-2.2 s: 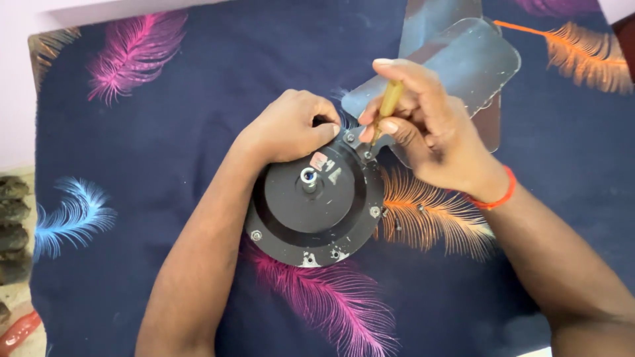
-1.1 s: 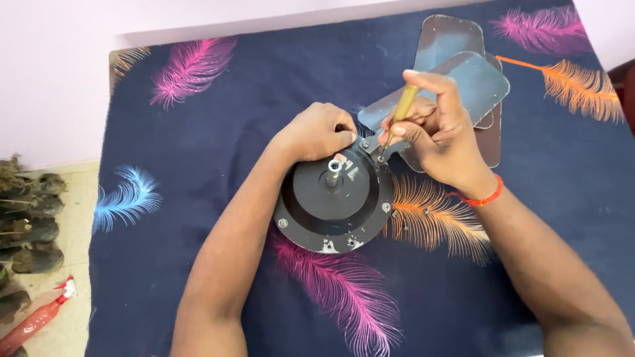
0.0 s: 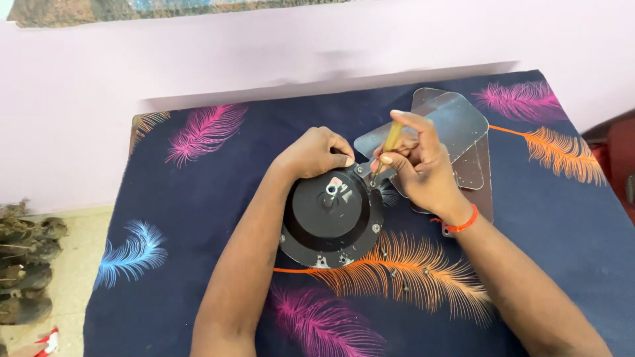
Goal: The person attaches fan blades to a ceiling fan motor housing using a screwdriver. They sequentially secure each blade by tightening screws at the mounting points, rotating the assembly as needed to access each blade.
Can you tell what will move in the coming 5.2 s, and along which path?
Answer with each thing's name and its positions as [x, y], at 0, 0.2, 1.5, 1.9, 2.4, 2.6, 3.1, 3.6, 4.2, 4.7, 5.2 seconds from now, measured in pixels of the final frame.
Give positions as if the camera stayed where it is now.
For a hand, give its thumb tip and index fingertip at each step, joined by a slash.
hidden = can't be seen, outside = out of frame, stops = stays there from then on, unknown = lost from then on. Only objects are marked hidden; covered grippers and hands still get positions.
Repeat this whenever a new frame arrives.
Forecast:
yellow-handled screwdriver: [390, 143] [387, 144] [390, 140] [385, 143] [382, 144] [384, 144] [397, 133] [410, 145] [385, 132] stops
round black fan motor housing: [330, 215] [331, 213] [327, 203] stops
brown metal fan blade: [435, 133] [432, 129] [420, 126] [415, 127] [417, 128] [417, 128] [412, 120] [410, 122] stops
left hand: [347, 164]/[351, 158] [346, 162]/[350, 156] [326, 153]/[333, 133] [342, 219]/[340, 164] [341, 220]/[340, 168] [339, 214]/[340, 169] [335, 198]/[340, 166] stops
right hand: [384, 157]/[396, 115] [383, 157]/[392, 116] [385, 154]/[395, 114] [381, 156]/[390, 115] [378, 157]/[389, 120] [379, 155]/[392, 116] [389, 141]/[411, 108] [395, 146]/[434, 123] [380, 144]/[399, 103] [383, 142]/[394, 103] [378, 143]/[389, 107]

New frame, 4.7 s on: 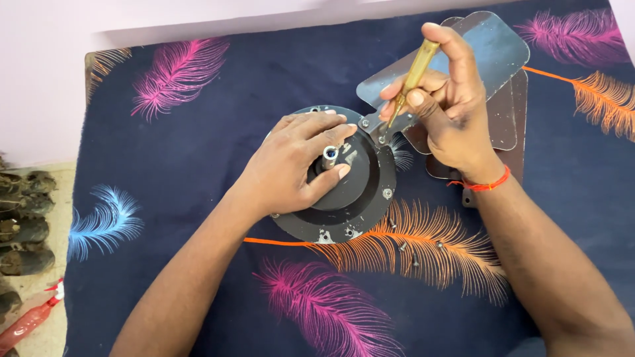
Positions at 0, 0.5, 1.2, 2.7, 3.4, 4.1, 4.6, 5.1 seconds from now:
yellow-handled screwdriver: [412, 79] [405, 82] [426, 92] [424, 98] [416, 94] [412, 102] [412, 105] [423, 102]
brown metal fan blade: [452, 66] [452, 71] [441, 73] [439, 72] [444, 68] [446, 68] [440, 70] [440, 71]
right hand: [408, 95]/[429, 37] [402, 96]/[421, 43] [413, 96]/[457, 57] [404, 109]/[445, 65] [414, 109]/[433, 57] [401, 112]/[425, 74] [396, 111]/[429, 75] [404, 104]/[450, 67]

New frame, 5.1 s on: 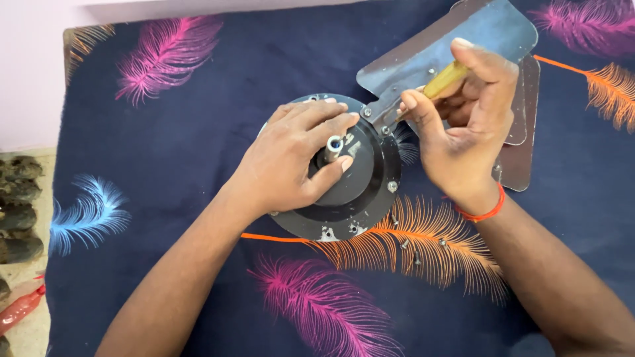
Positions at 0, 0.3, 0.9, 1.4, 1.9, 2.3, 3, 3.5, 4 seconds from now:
yellow-handled screwdriver: [434, 88] [443, 78] [432, 83] [427, 84] [416, 83] [422, 83] [421, 85] [425, 88] [426, 91]
right hand: [412, 90]/[466, 49] [427, 86]/[483, 36] [408, 92]/[467, 41] [402, 98]/[456, 43] [408, 94]/[437, 42] [404, 94]/[446, 44] [421, 97]/[447, 44] [417, 98]/[455, 52] [410, 103]/[454, 60]

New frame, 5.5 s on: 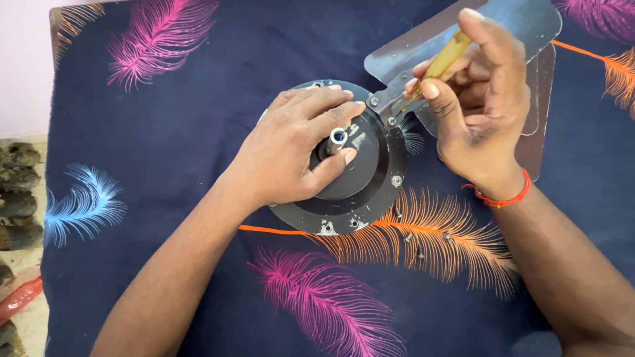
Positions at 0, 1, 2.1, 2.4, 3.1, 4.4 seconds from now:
yellow-handled screwdriver: [438, 67] [432, 81] [446, 71] [443, 75] [436, 70] [431, 83]
right hand: [424, 79]/[472, 26] [411, 91]/[468, 50] [429, 81]/[483, 31] [427, 83]/[479, 31] [421, 90]/[469, 24] [417, 93]/[469, 42]

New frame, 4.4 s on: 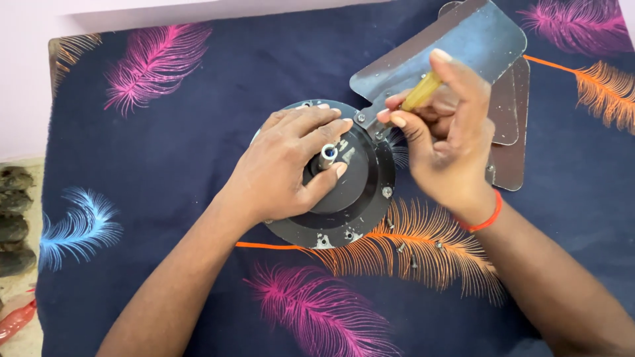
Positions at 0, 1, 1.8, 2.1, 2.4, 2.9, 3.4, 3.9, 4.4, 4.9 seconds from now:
yellow-handled screwdriver: [414, 99] [419, 92] [415, 102] [447, 80] [462, 85] [479, 115] [463, 125] [418, 159] [472, 116] [484, 126]
round black fan motor housing: [325, 175] [325, 175] [323, 174] [325, 173] [327, 175] [338, 171] [343, 168] [349, 174] [354, 177] [354, 175]
brown metal fan blade: [444, 58] [443, 57] [442, 54] [449, 54] [457, 64] [435, 48] [341, 19] [307, 38] [249, 62] [232, 76]
left hand: [338, 170]/[345, 121] [338, 169]/[346, 123] [337, 169]/[345, 122] [336, 169]/[345, 121] [336, 173]/[348, 125] [343, 162]/[345, 116] [353, 163]/[323, 111] [354, 170]/[318, 126] [359, 171]/[346, 120] [363, 171]/[339, 122]
right hand: [402, 108]/[446, 62] [402, 107]/[446, 49] [394, 113]/[442, 69] [420, 103]/[485, 37] [449, 103]/[466, 57] [460, 142]/[478, 110] [442, 147]/[465, 119] [397, 166]/[407, 125] [448, 129]/[462, 109] [452, 140]/[499, 103]

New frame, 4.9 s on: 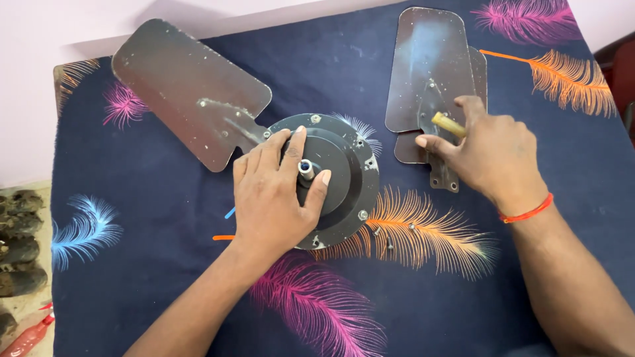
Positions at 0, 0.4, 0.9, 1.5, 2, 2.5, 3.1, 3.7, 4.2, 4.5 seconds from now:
yellow-handled screwdriver: [450, 126] [441, 134] [402, 174] [386, 212] [409, 192] [410, 181] [410, 183] [397, 226] [394, 214] [427, 179]
round black fan motor housing: [313, 180] [314, 182] [316, 192] [316, 192] [316, 192] [319, 190] [321, 188] stops
brown metal fan blade: [192, 93] [179, 111] [172, 113] [172, 113] [172, 113] [173, 125] [171, 124] [179, 121] [178, 126] [178, 127]
brown metal fan blade: [430, 69] [430, 73] [431, 83] [401, 97] [407, 98] [449, 98] [440, 103] [440, 107] [439, 112] [433, 112]
left hand: [326, 176]/[299, 130] [341, 190]/[296, 132] [303, 120]/[299, 96] [344, 108]/[349, 88] [341, 97]/[347, 86] [350, 124]/[341, 119] [349, 136]/[336, 122] stops
right hand: [420, 141]/[465, 102] [415, 156]/[443, 118] [400, 145]/[404, 131] [372, 174]/[370, 160] [410, 157]/[385, 137] [421, 155]/[389, 131] [416, 167]/[387, 141] [399, 234]/[391, 213] [387, 221]/[396, 214] [411, 193]/[406, 179]

